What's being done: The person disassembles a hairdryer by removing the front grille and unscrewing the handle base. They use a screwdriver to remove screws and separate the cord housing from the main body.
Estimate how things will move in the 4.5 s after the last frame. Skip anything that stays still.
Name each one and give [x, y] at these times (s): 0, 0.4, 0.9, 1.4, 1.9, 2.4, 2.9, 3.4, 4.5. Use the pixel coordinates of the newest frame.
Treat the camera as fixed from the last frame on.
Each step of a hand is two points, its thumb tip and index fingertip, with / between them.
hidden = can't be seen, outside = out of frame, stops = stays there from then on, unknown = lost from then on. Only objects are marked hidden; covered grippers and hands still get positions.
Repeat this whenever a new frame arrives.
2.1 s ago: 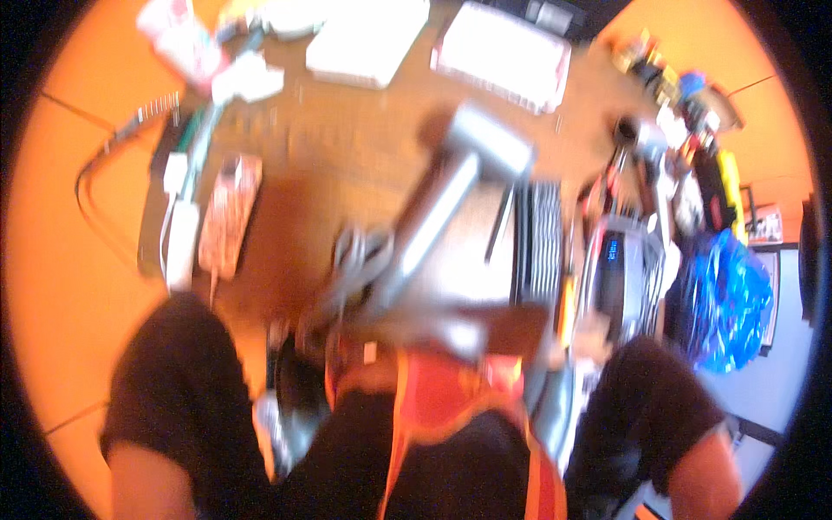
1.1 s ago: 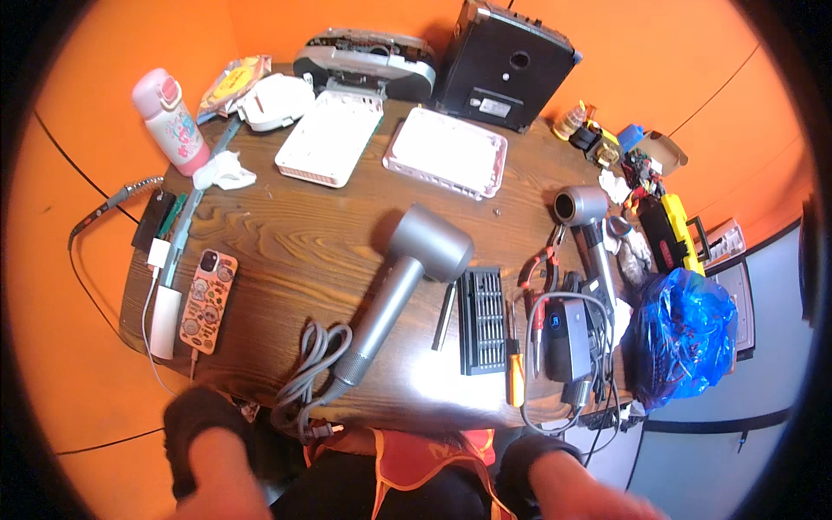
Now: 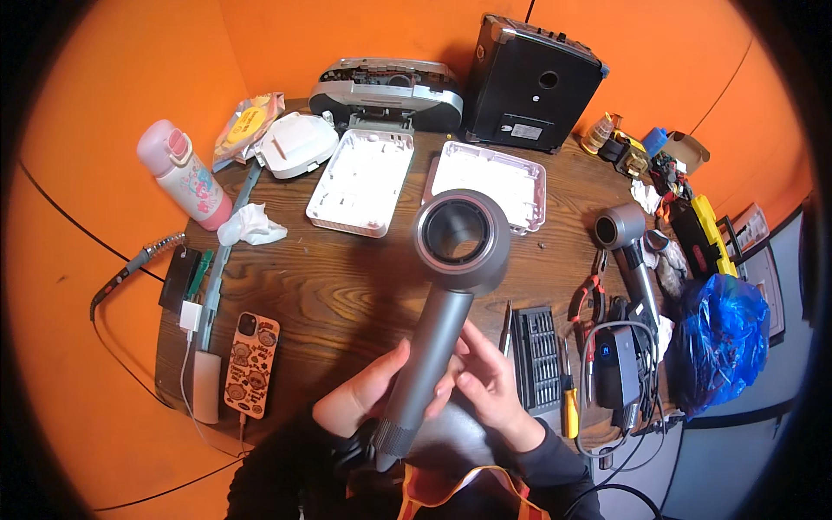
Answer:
grey hairdryer with power cord: [446, 305] [503, 345] [444, 317] [457, 319] [453, 318] [444, 316] [450, 320] [457, 323] [433, 300]
perforated grey filter cover: [395, 437] hidden hidden hidden hidden hidden hidden hidden [428, 409]
looped grey cable: [611, 325] [611, 325] [611, 325] [611, 325] [555, 351] [591, 424] [595, 433] stops
left hand: [393, 333]/[462, 350] [477, 398]/[463, 332] [443, 407]/[439, 376] [441, 403]/[438, 369] [435, 396]/[436, 365] [428, 393]/[429, 365] [436, 396]/[436, 369] [449, 400]/[451, 373] [384, 326]/[450, 345]
right hand: [452, 377]/[456, 312] [470, 356]/[481, 324] [492, 473]/[503, 462] [538, 473]/[547, 469] [645, 366]/[652, 349] [631, 411]/[625, 401] [616, 324]/[634, 283] [624, 363]/[640, 312] [455, 430]/[468, 373]

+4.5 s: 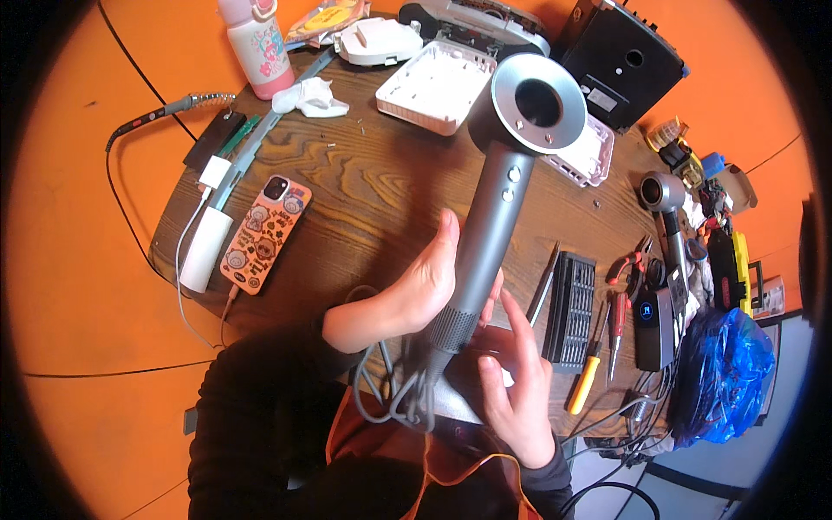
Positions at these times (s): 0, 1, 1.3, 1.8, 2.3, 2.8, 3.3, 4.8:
grey hairdryer with power cord: [501, 192] [428, 161] [443, 168] [400, 151] [413, 158] [424, 170] [432, 173] [453, 178]
perforated grey filter cover: [451, 329] [464, 358] [472, 394] [444, 400] [456, 398] [435, 391] stops
translucent mesh filter sleeve: hidden [450, 271] [461, 287] [468, 352] [481, 375] [459, 389] [452, 393] [469, 395]
left hand: [442, 203]/[499, 256] [413, 154]/[458, 187] [430, 167]/[471, 192] [390, 133]/[427, 164] [391, 134]/[442, 169] [398, 136]/[462, 194] [405, 147]/[468, 184] [462, 183]/[488, 188]
right hand: [476, 360]/[510, 294] [436, 383]/[471, 351] [476, 375]/[477, 311] [440, 368]/[443, 347] [474, 400]/[478, 320] [456, 313]/[429, 284] [442, 336]/[433, 293] [519, 275]/[441, 275]

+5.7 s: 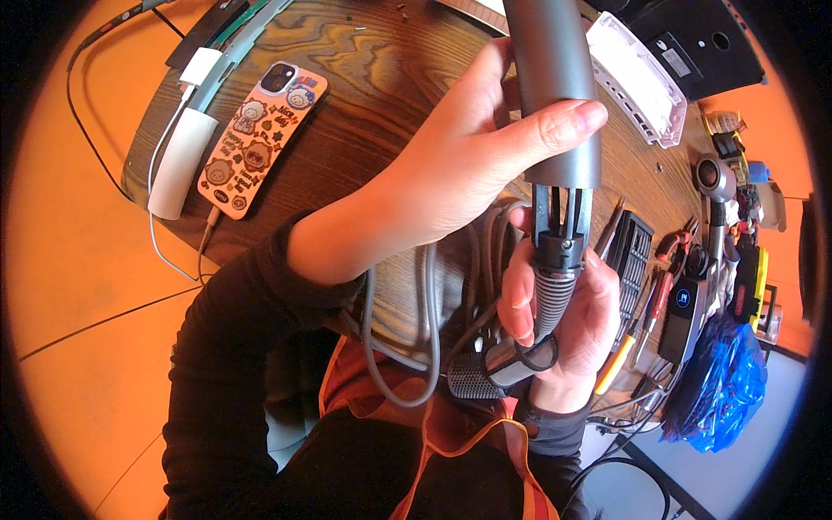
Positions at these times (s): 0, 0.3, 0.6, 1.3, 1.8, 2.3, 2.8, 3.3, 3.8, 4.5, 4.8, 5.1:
grey hairdryer with power cord: [555, 78] [555, 78] [555, 91] [465, 85] [490, 86] [545, 83] [572, 86] [573, 84] [574, 84] [617, 119] [662, 182] [656, 196]
perforated grey filter cover: [473, 377] [475, 378] [470, 380] [462, 392] [472, 393] [486, 379] [464, 384] [474, 382] [504, 489] outside outside outside
translucent mesh filter sleeve: [520, 360] [519, 360] [506, 365] [491, 396] [498, 386] [500, 368] [501, 351] [513, 338] [540, 425] [599, 459] [614, 476] [620, 470]
left hand: [587, 102]/[565, 69] [585, 104]/[570, 76] [580, 67]/[585, 77] [457, 45]/[490, 78] [463, 35]/[559, 64] [590, 103]/[575, 56] [599, 107]/[587, 54] [602, 78]/[586, 27] [591, 115]/[582, 80] [576, 71]/[613, 127] [641, 98]/[664, 157] [638, 111]/[658, 152]
right hand: [599, 231]/[502, 209] [590, 253]/[510, 217] [544, 288]/[524, 222] [464, 338]/[458, 251] [497, 313]/[483, 225] [517, 270]/[540, 209] [505, 301]/[519, 220] [539, 262]/[571, 215] [650, 297]/[543, 241] [710, 299]/[621, 293] [725, 324]/[648, 354] [718, 327]/[640, 352]

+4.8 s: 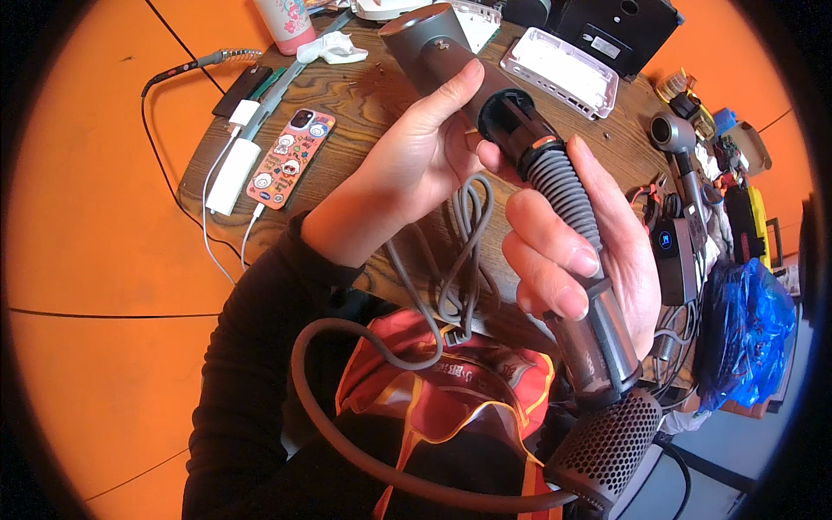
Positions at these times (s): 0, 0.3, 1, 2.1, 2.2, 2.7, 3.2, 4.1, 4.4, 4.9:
grey hairdryer with power cord: [474, 84] [479, 94] [480, 77] [447, 69] [446, 70] [442, 80] [431, 96] [384, 81] [390, 105] [366, 149]
perforated grey filter cover: [605, 448] [616, 446] [621, 413] [715, 294] [716, 233] [686, 152] [665, 160] [683, 138] [734, 238] [646, 369]
translucent mesh filter sleeve: [595, 341] [604, 342] [607, 331] [655, 281] [662, 273] [678, 228] [698, 240] [687, 249] [692, 302] [671, 301]
left hand: [467, 60]/[511, 85] [470, 67]/[509, 86] [469, 61]/[519, 83] [498, 77]/[482, 73] [498, 77]/[490, 73] [473, 65]/[505, 68] [491, 68]/[509, 79] [487, 91]/[496, 78] [482, 153]/[475, 98] [477, 225]/[480, 102]
right hand: [587, 140]/[486, 146] [590, 150]/[484, 150] [609, 172]/[516, 158] [642, 219]/[605, 180] [644, 223]/[611, 179] [605, 244]/[652, 159] [659, 227]/[655, 170] [625, 250]/[636, 192] [622, 284]/[631, 217] [634, 240]/[626, 203]

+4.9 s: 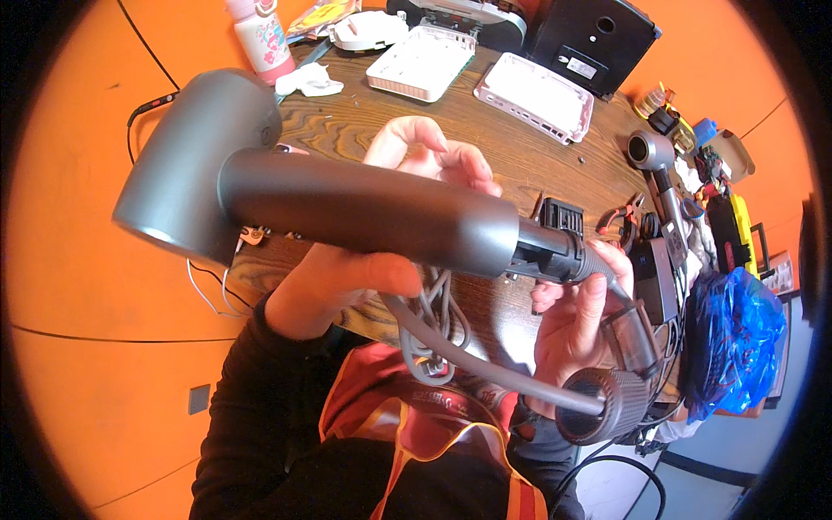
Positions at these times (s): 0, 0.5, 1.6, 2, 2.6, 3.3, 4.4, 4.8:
grey hairdryer with power cord: [325, 201] [416, 145] [428, 125] [436, 134] [429, 149] [416, 147] [444, 136] [461, 144]
perforated grey filter cover: [603, 406] [476, 445] [446, 380] [434, 393] [430, 386] [445, 381] [439, 380] hidden
translucent mesh filter sleeve: [630, 338] [554, 400] hidden hidden hidden hidden [485, 373] hidden
left hand: [417, 282]/[435, 148] [418, 137]/[466, 161] [484, 188]/[474, 138] [484, 187]/[475, 159] [482, 156]/[467, 148] [459, 172]/[451, 145] [456, 130]/[457, 129] [471, 168]/[478, 156]
right hand: [596, 275]/[590, 236] [534, 321]/[569, 306] [466, 313]/[482, 292] [449, 319]/[473, 305] [441, 316]/[461, 296] [455, 306]/[449, 291] [503, 366]/[498, 335] [584, 338]/[588, 319]

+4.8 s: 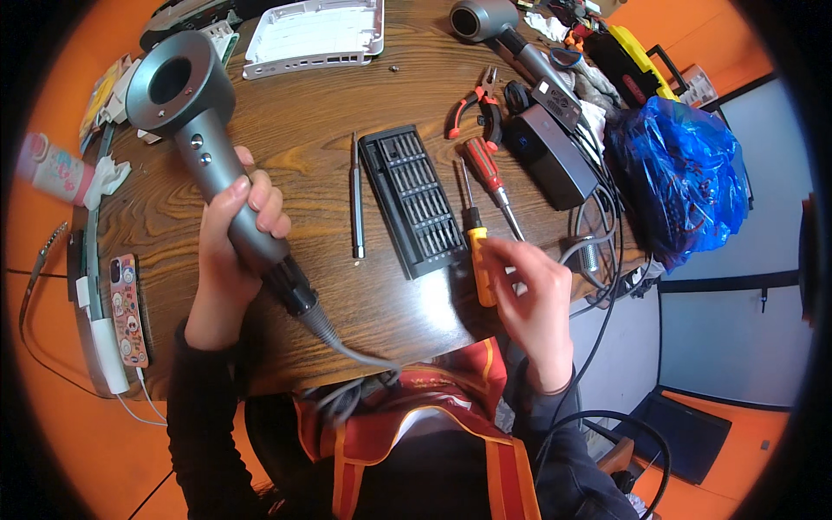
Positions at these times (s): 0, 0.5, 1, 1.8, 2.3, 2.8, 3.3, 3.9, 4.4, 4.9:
grey hairdryer with power cord: [214, 162] [246, 167] [251, 170] [246, 170] [250, 165] [257, 170] [267, 180] [277, 171] [285, 164] [308, 150]
slim grey precision screwdriver: [356, 198] [356, 198] [356, 198] [364, 191] [414, 217] [488, 248] [479, 242] [497, 290] [457, 279] [469, 261]
left hand: [235, 182]/[246, 156] [253, 188]/[278, 174] [231, 177]/[282, 174] [206, 172]/[276, 168] [200, 165]/[278, 159] [234, 164]/[295, 140] [252, 171]/[307, 160] [278, 160]/[282, 146] [289, 190]/[299, 148] [293, 171]/[342, 192]
right hand: [491, 268]/[482, 248] [479, 249]/[493, 223] [481, 248]/[495, 223] [369, 234]/[366, 210] [422, 236]/[410, 183] [488, 292]/[486, 250] [482, 292]/[482, 249] [468, 321]/[500, 265] [518, 304]/[496, 274] [530, 287]/[505, 248]

